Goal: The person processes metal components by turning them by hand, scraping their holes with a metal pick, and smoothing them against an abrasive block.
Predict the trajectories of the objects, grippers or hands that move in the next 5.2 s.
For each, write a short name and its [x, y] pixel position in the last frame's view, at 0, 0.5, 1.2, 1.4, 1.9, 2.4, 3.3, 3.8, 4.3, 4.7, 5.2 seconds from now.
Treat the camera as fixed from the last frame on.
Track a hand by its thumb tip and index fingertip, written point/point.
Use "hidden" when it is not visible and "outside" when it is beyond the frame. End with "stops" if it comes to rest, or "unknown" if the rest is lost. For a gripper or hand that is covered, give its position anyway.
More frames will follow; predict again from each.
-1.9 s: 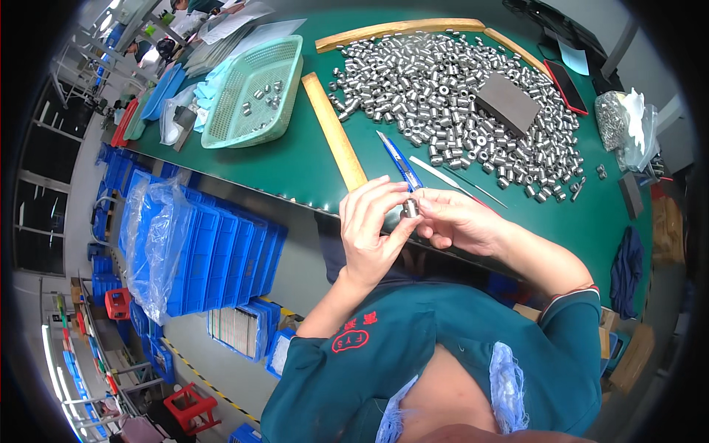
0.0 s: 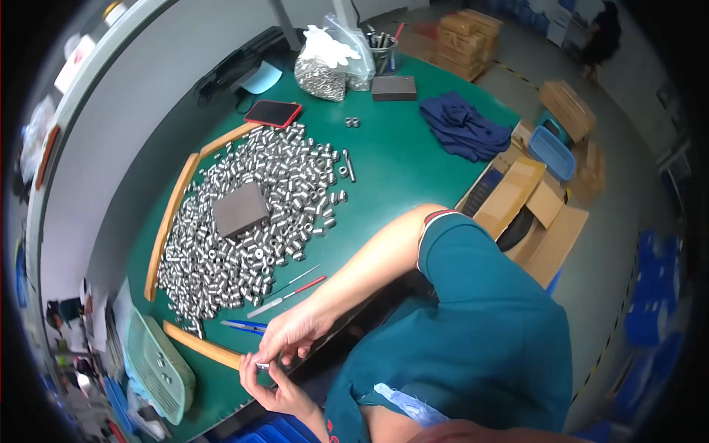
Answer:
small steel cylindrical bushing: [263, 364] [277, 349] [284, 354] stops
left hand: [268, 359]/[252, 357] [288, 343]/[267, 339] [295, 351]/[273, 349] stops
right hand: [257, 359]/[271, 368] [269, 340]/[277, 352] [279, 351]/[288, 356] [280, 351]/[290, 358] [277, 347]/[285, 359] [278, 347]/[287, 360] [278, 346]/[286, 358] [277, 348]/[288, 361] [276, 345]/[285, 355] [276, 351]/[286, 357] [276, 346]/[289, 362]

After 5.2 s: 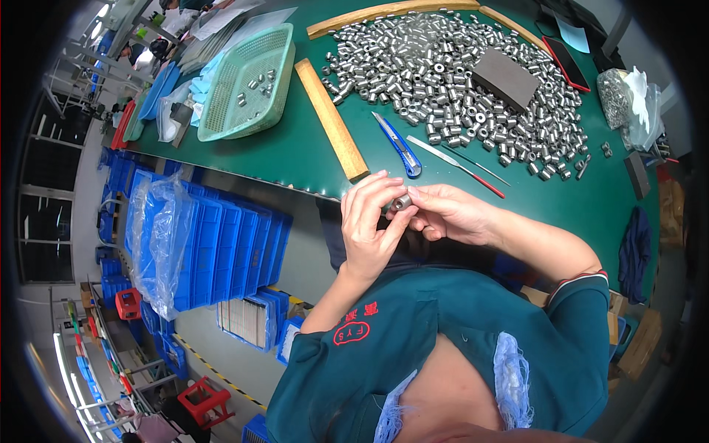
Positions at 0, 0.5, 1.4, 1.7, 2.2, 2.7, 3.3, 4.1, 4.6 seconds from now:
small steel cylindrical bushing: [401, 203] [384, 188] [372, 187] [368, 186] [378, 187] [374, 182] [369, 176] hidden hidden
gray-brown abrasive sponge block: [505, 78] [505, 78] [397, 166] [418, 131] [409, 144] [390, 200] [426, 103] [402, 148] [392, 177]
left hand: [411, 207]/[401, 189] [392, 197]/[382, 176] [378, 191]/[363, 174] [377, 188]/[363, 177] [382, 196]/[374, 176] [379, 203]/[378, 182] [353, 182]/[369, 165] [369, 183]/[373, 162] [369, 185]/[367, 166]
right hand: [409, 187]/[392, 209] [487, 95]/[495, 50] [432, 204]/[400, 168] [446, 167]/[424, 124] [444, 178]/[415, 140] [434, 227]/[397, 199] [453, 145]/[436, 93] [434, 186]/[408, 144] [428, 214]/[396, 172]

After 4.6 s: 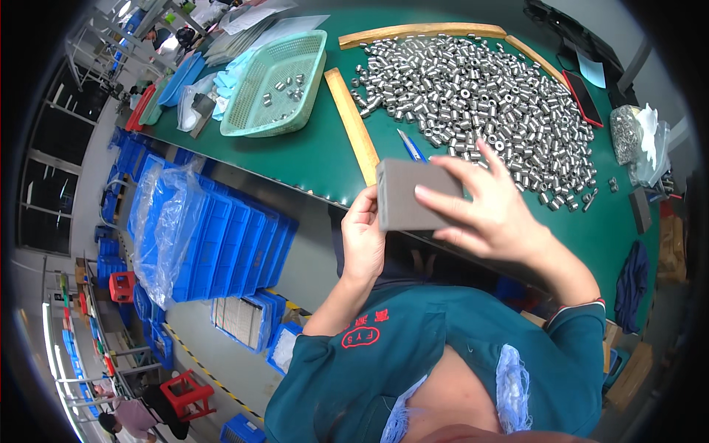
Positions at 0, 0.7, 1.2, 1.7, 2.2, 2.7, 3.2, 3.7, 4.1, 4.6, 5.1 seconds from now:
small steel cylindrical bushing: hidden [395, 195] [396, 195] [399, 204] [405, 208] [405, 206] [402, 201] hidden hidden hidden [400, 192]
gray-brown abrasive sponge block: [421, 195] hidden hidden [489, 117] [510, 103] [537, 100] [459, 157] [448, 178] [440, 176] [449, 167] [473, 160]
left hand: [390, 200]/[389, 181] [383, 199]/[391, 183] [392, 202]/[396, 178] [401, 215]/[398, 184] [404, 219]/[407, 188] [406, 218]/[400, 184] [394, 205]/[411, 187] [411, 210]/[421, 195] [413, 206]/[419, 187] [412, 210]/[408, 189] [400, 201]/[396, 177]

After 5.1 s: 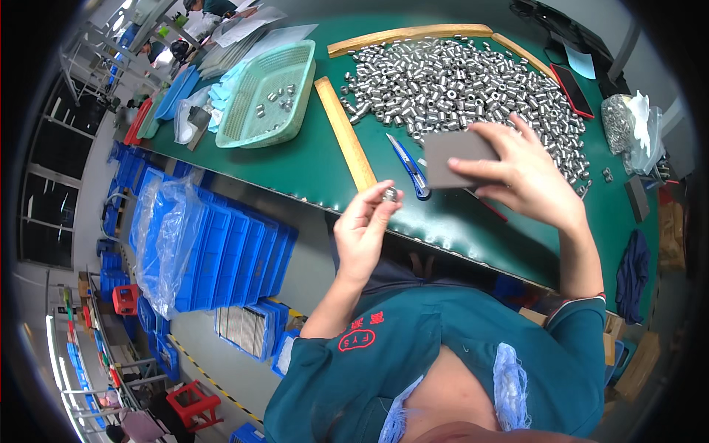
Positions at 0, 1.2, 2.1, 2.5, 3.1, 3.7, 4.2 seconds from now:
gray-brown abrasive sponge block: [462, 159] [457, 149] [446, 157] [432, 182] [446, 155] [446, 160] [412, 211]
left hand: [391, 204]/[388, 181] [401, 206]/[395, 178] [390, 202]/[383, 177] [404, 215]/[392, 191] [398, 209]/[392, 186] [396, 207]/[390, 184] [391, 211]/[387, 189]
right hand: [484, 190]/[457, 159] [477, 189]/[452, 148] [473, 193]/[447, 158] [463, 207]/[432, 190] [475, 185]/[446, 158] [471, 186]/[442, 163] [448, 235]/[412, 222]

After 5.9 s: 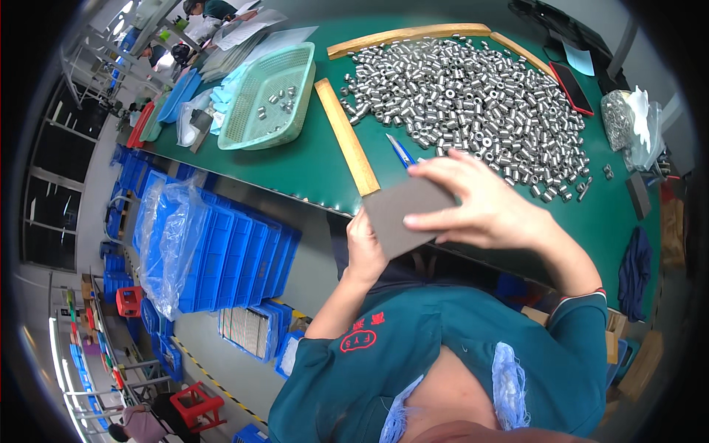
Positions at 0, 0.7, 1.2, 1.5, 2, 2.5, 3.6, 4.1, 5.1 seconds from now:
small steel cylindrical bushing: hidden [396, 202] [399, 202] [401, 202] [399, 203] [404, 206] [414, 218] stops
gray-brown abrasive sponge block: [410, 214] [438, 168] [417, 199] [440, 168] [495, 95] [517, 109] [524, 109] stops
left hand: [391, 214]/[393, 196] [400, 212]/[392, 191] [410, 218]/[403, 200] [406, 214]/[397, 191] [404, 212]/[396, 190] [410, 215]/[402, 192] [414, 225]/[413, 202] [417, 227]/[410, 203] [424, 227]/[408, 211]
right hand: [448, 240]/[412, 225] [469, 202]/[439, 175] [451, 227]/[417, 208] [474, 202]/[442, 176] [508, 124]/[497, 83] [502, 122]/[505, 88] [419, 214]/[404, 220] [420, 214]/[405, 224] [422, 209]/[403, 221]

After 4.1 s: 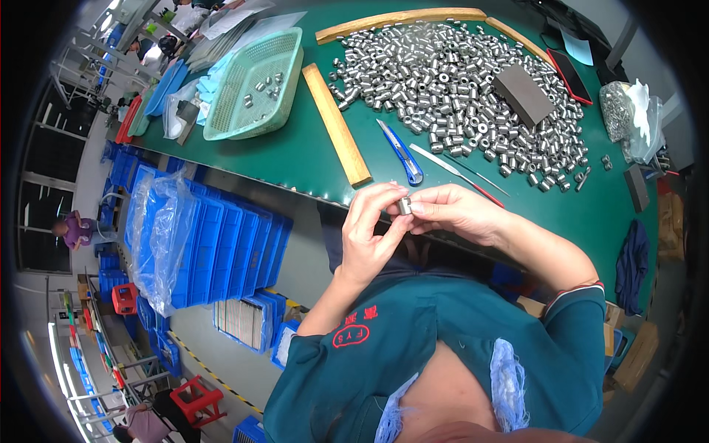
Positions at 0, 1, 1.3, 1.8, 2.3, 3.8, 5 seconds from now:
small steel cylindrical bushing: [405, 206] [406, 207] [405, 206] [250, 112] hidden hidden hidden
left hand: [409, 216]/[402, 191] [417, 216]/[400, 199] [408, 210]/[398, 196] [255, 107]/[243, 100] [235, 57]/[238, 39] [332, 238]/[307, 222] [378, 244]/[353, 209]
right hand: [412, 203]/[397, 213] [415, 197]/[395, 209] [415, 198]/[391, 204] [412, 195]/[394, 202] [424, 186]/[406, 172] [468, 225]/[484, 202] [430, 245]/[448, 215]

